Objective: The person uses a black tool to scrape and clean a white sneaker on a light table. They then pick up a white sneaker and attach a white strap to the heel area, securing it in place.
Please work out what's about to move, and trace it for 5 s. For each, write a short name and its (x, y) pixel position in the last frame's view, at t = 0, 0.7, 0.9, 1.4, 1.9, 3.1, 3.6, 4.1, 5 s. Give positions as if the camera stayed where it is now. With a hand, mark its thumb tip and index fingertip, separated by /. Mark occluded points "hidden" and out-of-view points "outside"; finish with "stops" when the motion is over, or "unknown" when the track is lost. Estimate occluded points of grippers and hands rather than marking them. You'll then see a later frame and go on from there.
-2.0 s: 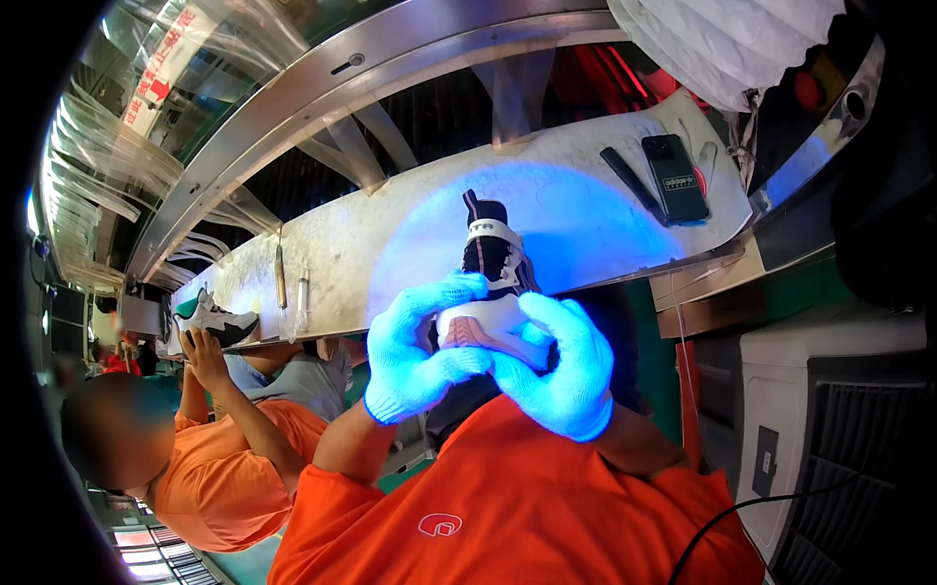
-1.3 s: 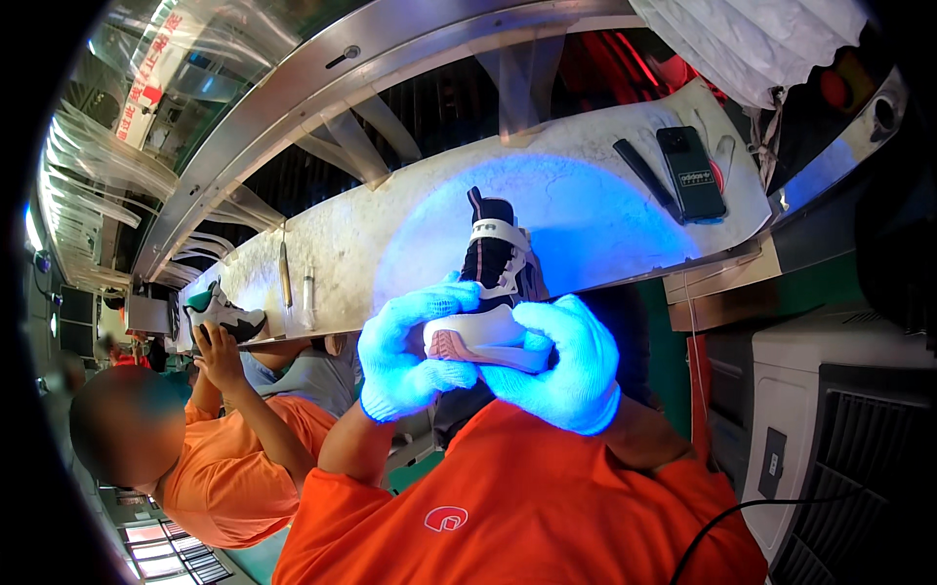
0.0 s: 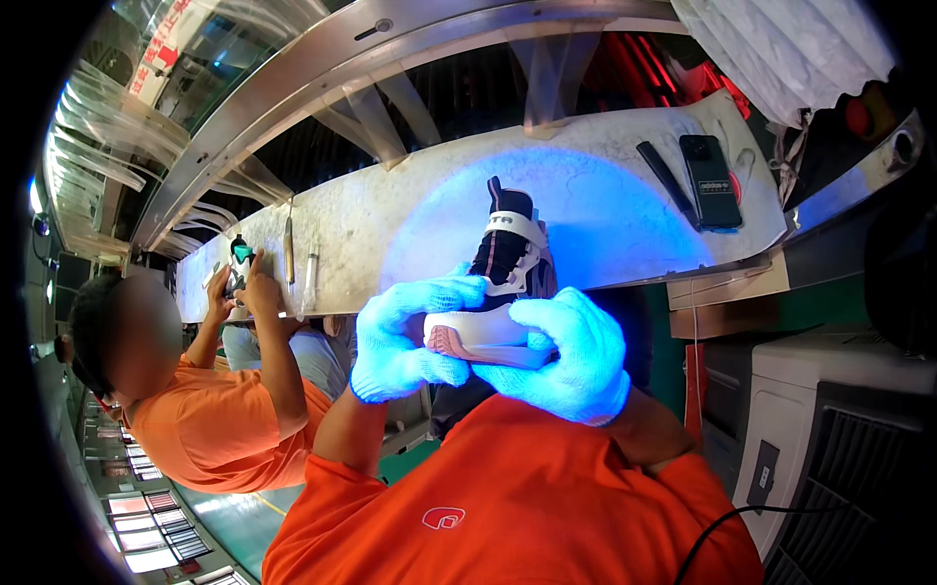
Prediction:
white, black and pink sneaker: (502, 292) (496, 288) (496, 286) (493, 274) (498, 275) (514, 273) (501, 266) (507, 249) (508, 249)
left hand: (463, 386)/(458, 302) (450, 421)/(461, 310) (457, 373)/(457, 314) (420, 336)/(451, 317) (443, 349)/(474, 312) (467, 356)/(475, 290) (466, 356)/(458, 292) (478, 331)/(481, 267) (477, 326)/(478, 260)
right hand: (488, 363)/(516, 309) (473, 364)/(491, 321) (467, 371)/(482, 324) (458, 360)/(477, 323) (462, 361)/(481, 313) (491, 350)/(533, 311) (471, 336)/(503, 290) (476, 331)/(507, 272) (495, 327)/(525, 294)

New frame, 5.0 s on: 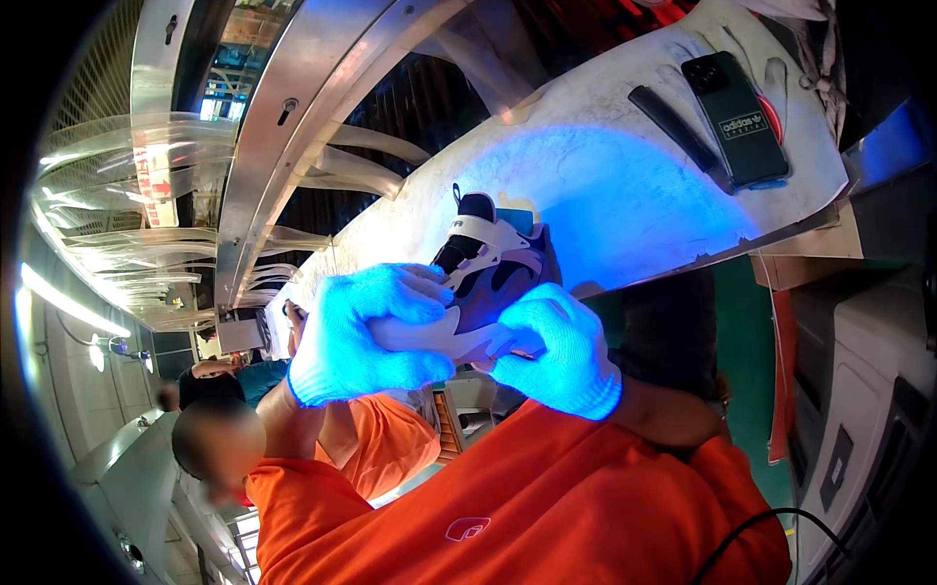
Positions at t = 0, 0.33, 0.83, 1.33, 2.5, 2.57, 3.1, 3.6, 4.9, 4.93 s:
white, black and pink sneaker: (476, 287) (474, 288) (469, 289) (467, 284) (466, 281) (466, 282) (466, 277) (476, 271) (580, 323) (578, 324)
left hand: (445, 379)/(435, 316) (438, 382)/(430, 322) (436, 383)/(429, 323) (425, 356)/(418, 302) (415, 360)/(412, 301) (413, 361)/(411, 301) (444, 324)/(448, 260) (476, 322)/(453, 256) (603, 381)/(578, 341) (601, 382)/(575, 342)
right hand: (486, 362)/(506, 329) (491, 358)/(505, 321) (491, 358)/(492, 309) (498, 349)/(527, 298) (504, 341)/(510, 299) (505, 339)/(509, 299) (490, 330)/(497, 251) (485, 329)/(493, 251) (554, 435)/(584, 265) (548, 429)/(573, 276)

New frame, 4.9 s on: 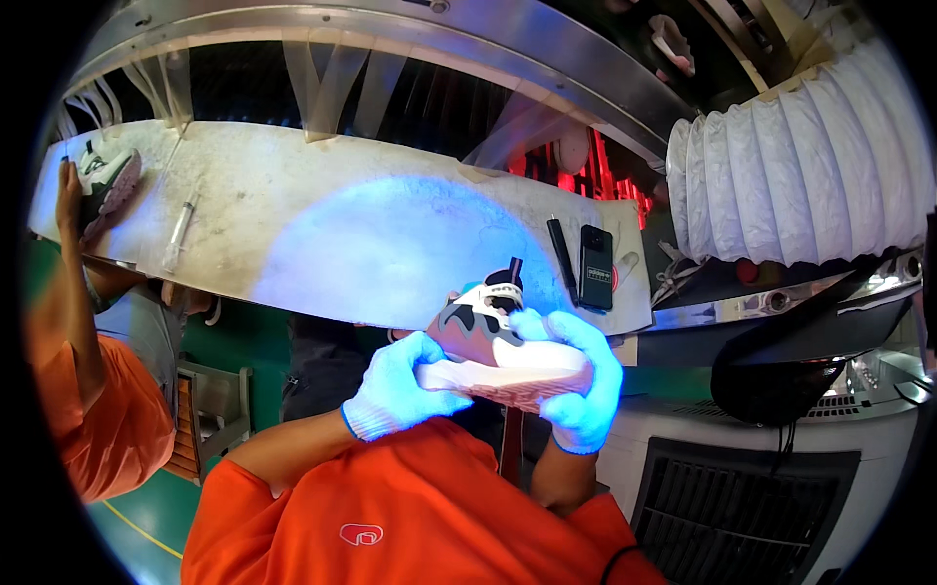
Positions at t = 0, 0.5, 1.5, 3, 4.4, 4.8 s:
white, black and pink sneaker: (502, 345) (423, 353) (429, 353) (471, 366) (448, 350) (470, 357)
left hand: (466, 402)/(437, 365) (434, 438)/(390, 401) (416, 454)/(429, 424) (489, 463)/(485, 429) (448, 435)/(438, 404) (480, 442)/(481, 386)
right hand: (541, 405)/(561, 309) (396, 445)/(430, 351) (414, 477)/(422, 386) (488, 443)/(495, 411) (437, 453)/(474, 374) (477, 446)/(490, 398)

